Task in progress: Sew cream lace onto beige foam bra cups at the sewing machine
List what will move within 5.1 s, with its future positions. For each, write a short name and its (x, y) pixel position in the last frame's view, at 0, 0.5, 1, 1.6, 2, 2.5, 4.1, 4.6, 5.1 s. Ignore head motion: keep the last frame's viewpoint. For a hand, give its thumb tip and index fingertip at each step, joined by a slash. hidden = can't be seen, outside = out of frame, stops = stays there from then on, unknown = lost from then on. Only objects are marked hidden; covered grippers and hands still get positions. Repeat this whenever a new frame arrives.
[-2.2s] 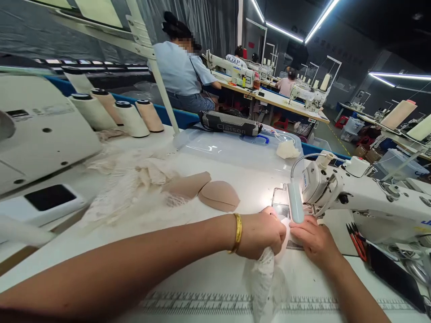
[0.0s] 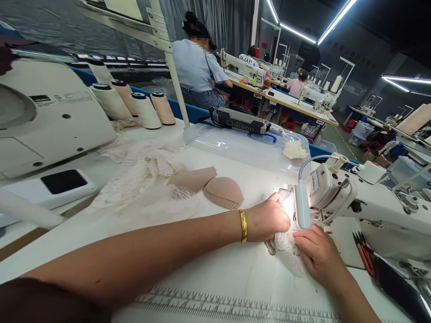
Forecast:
beige foam cup with cream lace: (288, 235) (292, 230) (294, 226) (289, 221) (294, 227) (293, 228) (294, 227) (294, 225) (288, 207)
left hand: (270, 224)/(272, 232) (278, 220)/(278, 232) unknown
right hand: (303, 244)/(293, 247) (312, 237)/(301, 235) (313, 230)/(305, 224) (295, 244)/(288, 233) (311, 234)/(298, 228) (309, 234)/(296, 224) (313, 226)/(307, 218) (313, 230)/(307, 223) (306, 241)/(295, 242)

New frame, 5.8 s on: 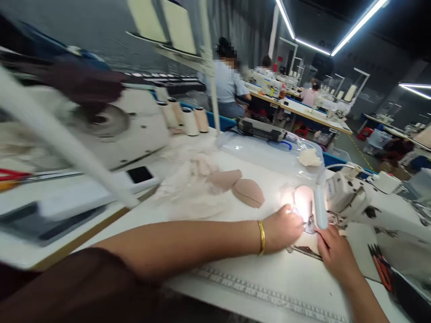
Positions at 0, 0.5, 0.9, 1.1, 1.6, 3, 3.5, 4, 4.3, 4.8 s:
cream lace piece: hidden (184, 196) (256, 272) (251, 261) (254, 264) (262, 272) (257, 286) (266, 244) (272, 259) (287, 235)
beige foam bra cup: (248, 192) (248, 192) (248, 192) (248, 192) (248, 192) (248, 192) (248, 192) (254, 198) (275, 243) (290, 227)
black thread snips: hidden hidden (360, 280) (360, 280) (352, 265) (336, 260) (346, 263) stops
left hand: (295, 234)/(295, 235) (206, 228)/(211, 231) (240, 270)/(248, 251) (246, 241)/(247, 208) (261, 237)/(260, 240) (276, 249)/(272, 246) (262, 263)/(250, 269) (258, 184)/(262, 186) (273, 229)/(266, 235) (278, 224)/(280, 223)
right hand: (323, 238)/(316, 233) (307, 256)/(301, 249) (282, 250)/(283, 235) (272, 242)/(272, 234) (342, 276)/(338, 265) (325, 255)/(331, 258) (302, 252)/(299, 268) (298, 232)/(297, 241) (307, 229)/(296, 236) (307, 245)/(303, 244)

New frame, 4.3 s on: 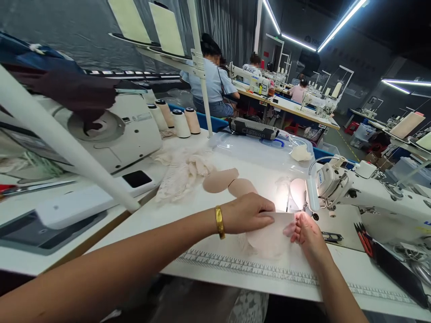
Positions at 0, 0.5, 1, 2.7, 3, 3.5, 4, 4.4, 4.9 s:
cream lace piece: (271, 242) (283, 220) (288, 218) (292, 224) (292, 225) (293, 224) (295, 219) (260, 213) (265, 220)
beige foam bra cup: (273, 228) (285, 213) (295, 218) (297, 215) (297, 216) (298, 214) (298, 220) (274, 231) (277, 233)
left hand: (270, 217)/(264, 222) (274, 213)/(276, 211) (285, 221)/(284, 227) unknown
right hand: (299, 214)/(290, 221) (300, 225)/(296, 225) (303, 224)/(294, 225) (310, 222)/(302, 223) (310, 224)/(301, 222) (311, 221)/(304, 222) (298, 218)/(301, 206) (283, 244)/(282, 229) (291, 237)/(299, 217)

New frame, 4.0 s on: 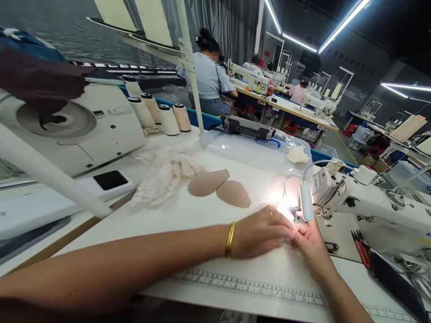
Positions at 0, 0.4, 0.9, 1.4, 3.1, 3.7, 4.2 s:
cream lace piece: (288, 229) (249, 222) (254, 230) (260, 227) (292, 263) (293, 263) (295, 251)
beige foam bra cup: (291, 230) (264, 244) (268, 246) (275, 243) (296, 236) (298, 238) (297, 232)
left hand: (282, 246)/(290, 245) (268, 239)/(272, 225) (266, 226)/(272, 223) (271, 220)/(275, 221) (269, 240)/(280, 249) (267, 240)/(278, 248) (274, 231)/(280, 235)
right hand: (292, 228)/(295, 213) (274, 258)/(274, 240) (282, 250)/(293, 225) (286, 247)/(297, 225) (307, 233)/(297, 227) (309, 232)/(299, 225) (310, 230)/(300, 224)

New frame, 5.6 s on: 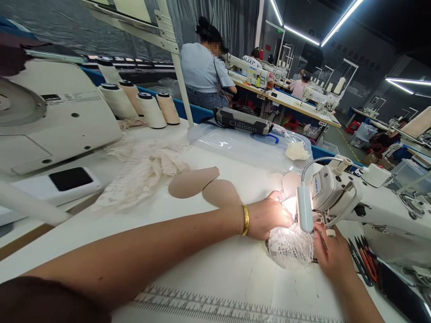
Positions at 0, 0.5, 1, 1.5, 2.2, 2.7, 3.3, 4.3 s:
cream lace piece: (292, 244) (289, 223) (289, 214) (287, 204) (289, 203) (288, 204) (289, 205) (288, 207)
beige foam bra cup: (293, 233) (290, 235) (293, 236) (291, 229) (294, 229) (294, 231) (294, 231) (291, 225)
left hand: (270, 229)/(285, 233) (276, 257)/(277, 238) (268, 237)/(277, 242) (274, 223)/(282, 232) (277, 221)/(285, 228) (273, 223)/(281, 231) (274, 223)/(280, 229) (281, 233)/(277, 239)
right hand: (318, 235)/(310, 225) (311, 238)/(299, 235) (319, 245)/(309, 249) (306, 235)/(298, 228) (312, 234)/(307, 226) (313, 232)/(309, 226) (314, 233)/(310, 229) (304, 243)/(295, 241)

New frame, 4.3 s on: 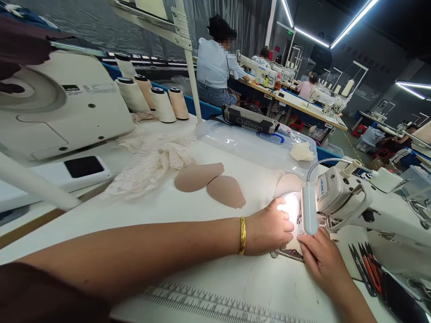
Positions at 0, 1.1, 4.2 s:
cream lace piece: (291, 208) (264, 197) (172, 184)
beige foam bra cup: (293, 226) (282, 206) (177, 186)
black thread snips: (362, 270) (362, 270) (355, 260)
crumpled cream lace: (148, 169) (148, 169) (205, 274)
left hand: (283, 234)/(278, 240) (274, 225)/(273, 225) (263, 262)/(272, 246)
right hand: (306, 245)/(297, 243) (306, 237)/(299, 233) (361, 261)/(353, 265)

